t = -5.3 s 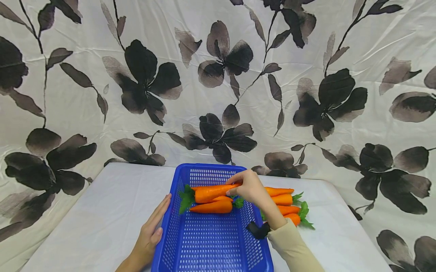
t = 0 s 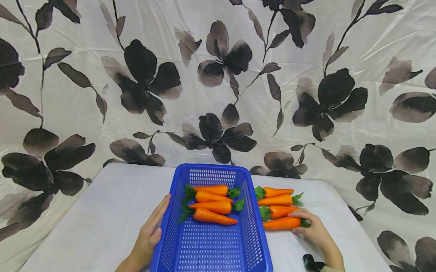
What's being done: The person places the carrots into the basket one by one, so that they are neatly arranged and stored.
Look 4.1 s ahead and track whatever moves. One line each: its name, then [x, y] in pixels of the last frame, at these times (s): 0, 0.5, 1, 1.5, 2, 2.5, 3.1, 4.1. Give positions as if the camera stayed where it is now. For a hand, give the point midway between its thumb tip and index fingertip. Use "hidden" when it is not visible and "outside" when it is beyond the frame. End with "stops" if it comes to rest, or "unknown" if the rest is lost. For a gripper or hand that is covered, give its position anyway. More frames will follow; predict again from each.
orange carrot with green leaves: hidden [286, 221] [287, 212] [283, 197] [263, 184] [234, 185] [214, 206] [209, 224]

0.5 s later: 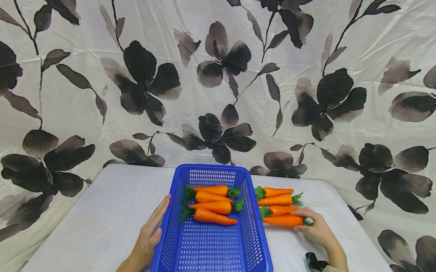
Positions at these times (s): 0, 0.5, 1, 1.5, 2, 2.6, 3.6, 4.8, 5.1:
orange carrot with green leaves: [285, 221] [287, 212] [283, 197] [263, 184] [234, 185] [214, 206] [209, 225] [212, 228] [212, 228]
right hand: [285, 217] [286, 210] [282, 198] [263, 185] [237, 185] [216, 204] [208, 219] [212, 220] [217, 210]

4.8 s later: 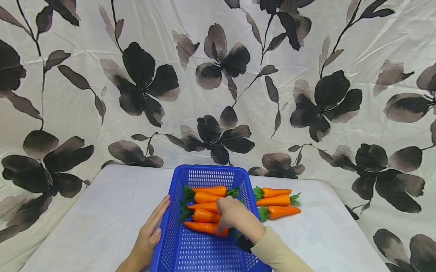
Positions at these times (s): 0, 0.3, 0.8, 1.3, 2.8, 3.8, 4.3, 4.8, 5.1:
orange carrot with round green leaves: [281, 212] [281, 212] [281, 212] [281, 212] [280, 211] [279, 213] [280, 211] [284, 201] [285, 195]
right hand: [210, 220] [216, 210] [231, 194] [263, 181] [214, 193] [214, 193] [214, 193] [288, 202] [291, 199]

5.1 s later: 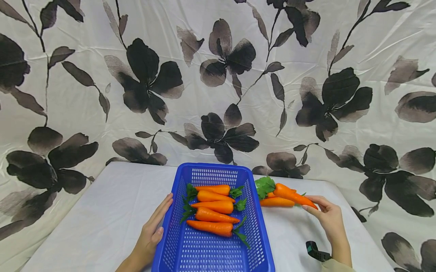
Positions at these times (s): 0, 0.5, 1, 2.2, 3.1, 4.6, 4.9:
orange carrot with round green leaves: [291, 195] [285, 187] [269, 186] [222, 203] [205, 222] [212, 240] [212, 240]
right hand: [296, 199] [291, 192] [276, 189] [231, 201] [212, 216] [215, 231] [217, 230]

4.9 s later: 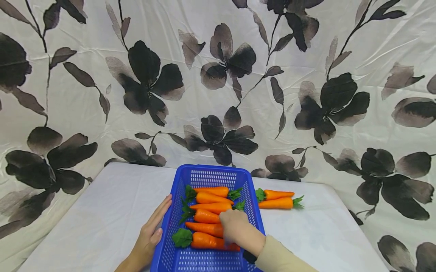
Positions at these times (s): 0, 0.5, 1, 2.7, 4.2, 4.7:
slender light orange carrot: [279, 203] [279, 203] [279, 203] hidden [280, 216] [281, 216]
right hand: [216, 232] [220, 222] [236, 204] unknown

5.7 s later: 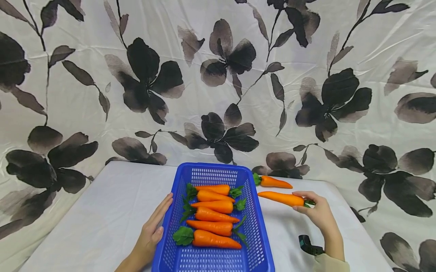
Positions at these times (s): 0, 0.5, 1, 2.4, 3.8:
slender light orange carrot: [285, 199] [283, 196] [270, 192] [225, 231] [214, 252]
right hand: [286, 199] [285, 195] [273, 192] [228, 224] [218, 250]

